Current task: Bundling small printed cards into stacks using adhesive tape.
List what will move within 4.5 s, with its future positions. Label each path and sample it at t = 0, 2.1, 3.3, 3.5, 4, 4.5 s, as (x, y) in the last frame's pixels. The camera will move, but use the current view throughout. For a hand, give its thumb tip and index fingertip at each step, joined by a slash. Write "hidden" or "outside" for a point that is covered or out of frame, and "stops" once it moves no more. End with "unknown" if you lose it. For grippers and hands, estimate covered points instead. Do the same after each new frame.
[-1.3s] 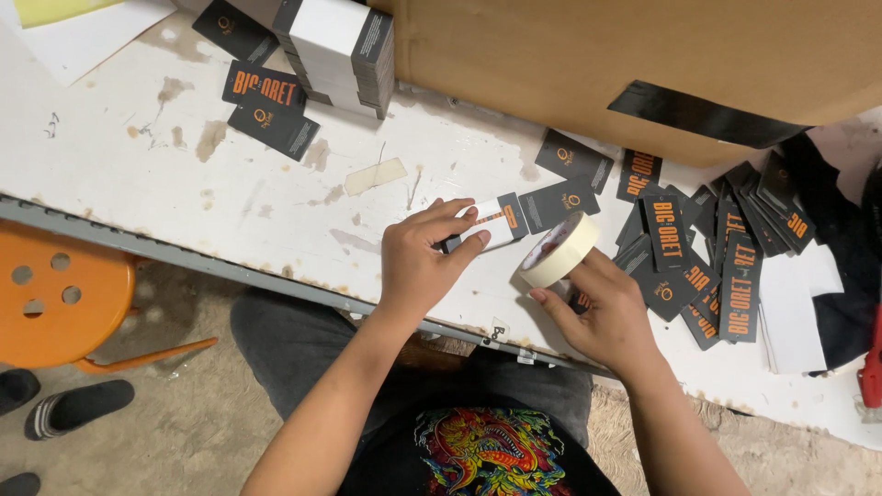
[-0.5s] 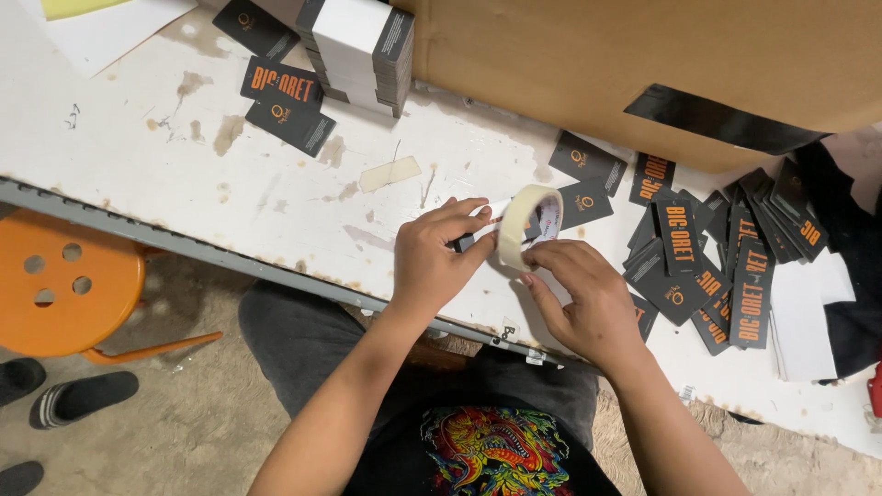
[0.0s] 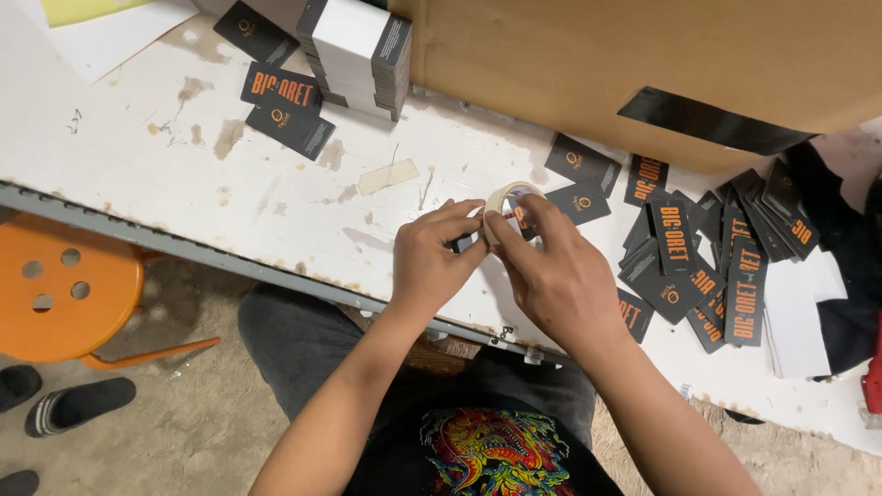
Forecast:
stack of cards with white paper band: (475, 234) (499, 232) stops
roll of masking tape: (514, 214) (671, 64) stops
red utility knife: (874, 382) (874, 382) outside (867, 20) outside outside
right hand: (499, 238)/(492, 217) (776, 158)/(750, 141) outside (852, 21)/outside outside outside

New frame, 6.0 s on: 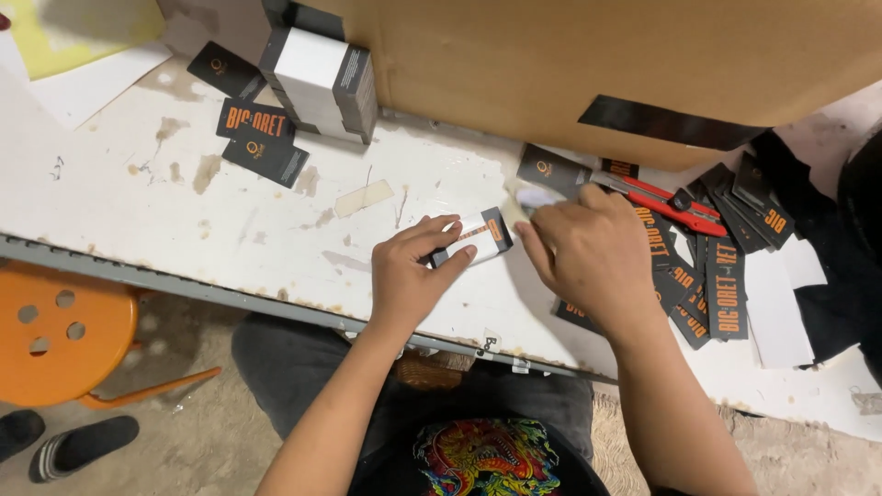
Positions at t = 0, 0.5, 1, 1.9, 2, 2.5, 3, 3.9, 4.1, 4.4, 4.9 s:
stack of cards with white paper band: (471, 240) (468, 239) (469, 240) (465, 238) (466, 239) (455, 241) (455, 238) (444, 245) (448, 240) (458, 241) (458, 240)
roll of masking tape: (540, 201) (568, 233) stops
short strip of masking tape: hidden hidden hidden (498, 225) (496, 225) (469, 230) (464, 228) (462, 210) (465, 205) (493, 203) (492, 188)
left hand: (473, 246)/(460, 227) (468, 248)/(461, 233) (468, 248)/(461, 234) (468, 245)/(456, 226) (468, 245)/(456, 227) (466, 246)/(450, 223) (465, 251)/(447, 234) (458, 253)/(440, 234) (459, 254)/(440, 224) (465, 255)/(440, 222) (465, 255)/(422, 221)
right hand: (531, 221)/(546, 236) outside unknown

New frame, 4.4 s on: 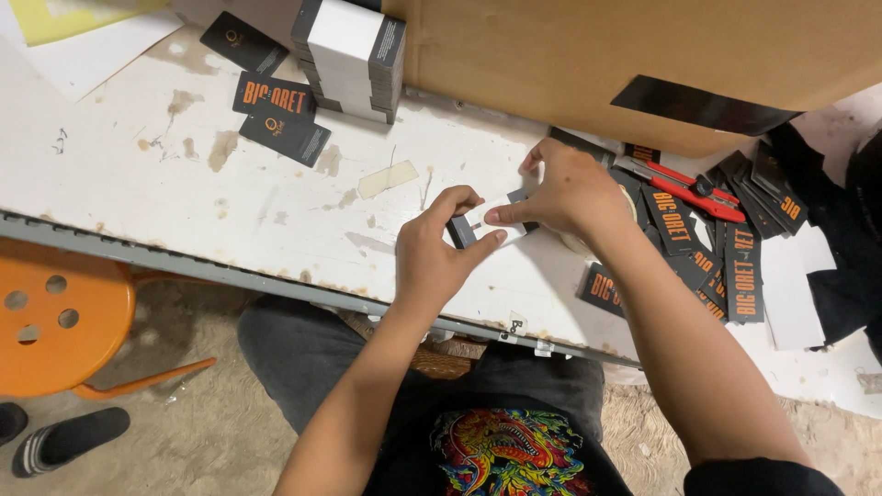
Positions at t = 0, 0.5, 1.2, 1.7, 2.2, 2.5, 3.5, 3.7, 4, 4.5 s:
stack of cards with white paper band: (492, 223) (492, 222) (492, 227) (502, 255) (507, 265) (506, 266) (517, 279) (522, 283) (509, 278) (501, 289)
left hand: (501, 237)/(476, 203) (502, 236)/(459, 201) (508, 246)/(465, 204) (505, 277)/(494, 232) (497, 298)/(493, 248) (506, 293)/(497, 250) (520, 304)/(502, 268) (527, 299)/(518, 276) (532, 290)/(518, 254) (536, 291)/(524, 257)
right hand: (494, 219)/(528, 175) (487, 207)/(515, 158) (487, 220)/(504, 199) (510, 269)/(511, 233) (526, 285)/(521, 245) (527, 283)/(520, 247) (542, 292)/(546, 225) (514, 270)/(514, 237) (542, 295)/(516, 178) (489, 216)/(447, 184)

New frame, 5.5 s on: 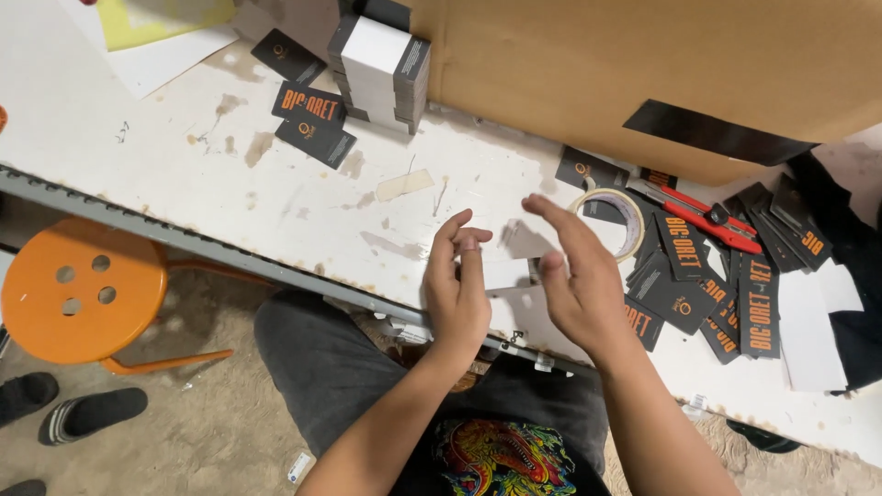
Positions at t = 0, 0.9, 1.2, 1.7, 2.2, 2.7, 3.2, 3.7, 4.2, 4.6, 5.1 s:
stack of cards with white paper band: (507, 273) (506, 276) (503, 280) (511, 269) (512, 275) (506, 276) (516, 259) (501, 267) (518, 269) (512, 270) (533, 279)
left hand: (465, 244)/(469, 216) (465, 248)/(478, 210) (422, 248)/(458, 205) (480, 309)/(464, 252) (494, 256)/(512, 254) (473, 257)/(511, 268) (442, 263)/(487, 231) (438, 252)/(454, 221) (479, 240)/(499, 224) (466, 242)/(491, 229) (483, 267)/(494, 226)
right hand: (542, 262)/(529, 200) (552, 210)/(483, 207) (568, 229)/(506, 203) (518, 290)/(524, 232) (511, 293)/(520, 255) (491, 295)/(509, 260) (504, 291)/(526, 241) (498, 297)/(519, 223) (588, 246)/(560, 217) (566, 244)/(533, 217) (522, 296)/(541, 256)

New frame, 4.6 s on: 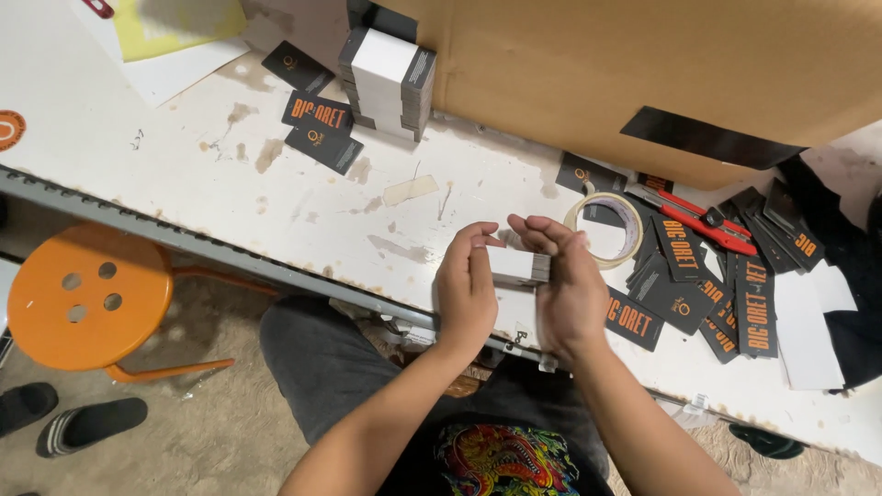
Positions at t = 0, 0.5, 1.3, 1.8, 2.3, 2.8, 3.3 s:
stack of cards with white paper band: (514, 267) (535, 276) (529, 283) (526, 280) (537, 273) (542, 284) (543, 281)
left hand: (469, 241)/(493, 229) (487, 264)/(497, 225) (510, 256)/(541, 258) (504, 247)/(545, 259) (473, 246)/(480, 215) (498, 227)/(525, 215) (499, 226)/(535, 206)
right hand: (566, 243)/(533, 218) (524, 293)/(541, 254) (507, 305)/(525, 266) (509, 300)/(521, 272) (539, 294)/(552, 257) (654, 273)/(597, 238) (638, 260)/(562, 233)

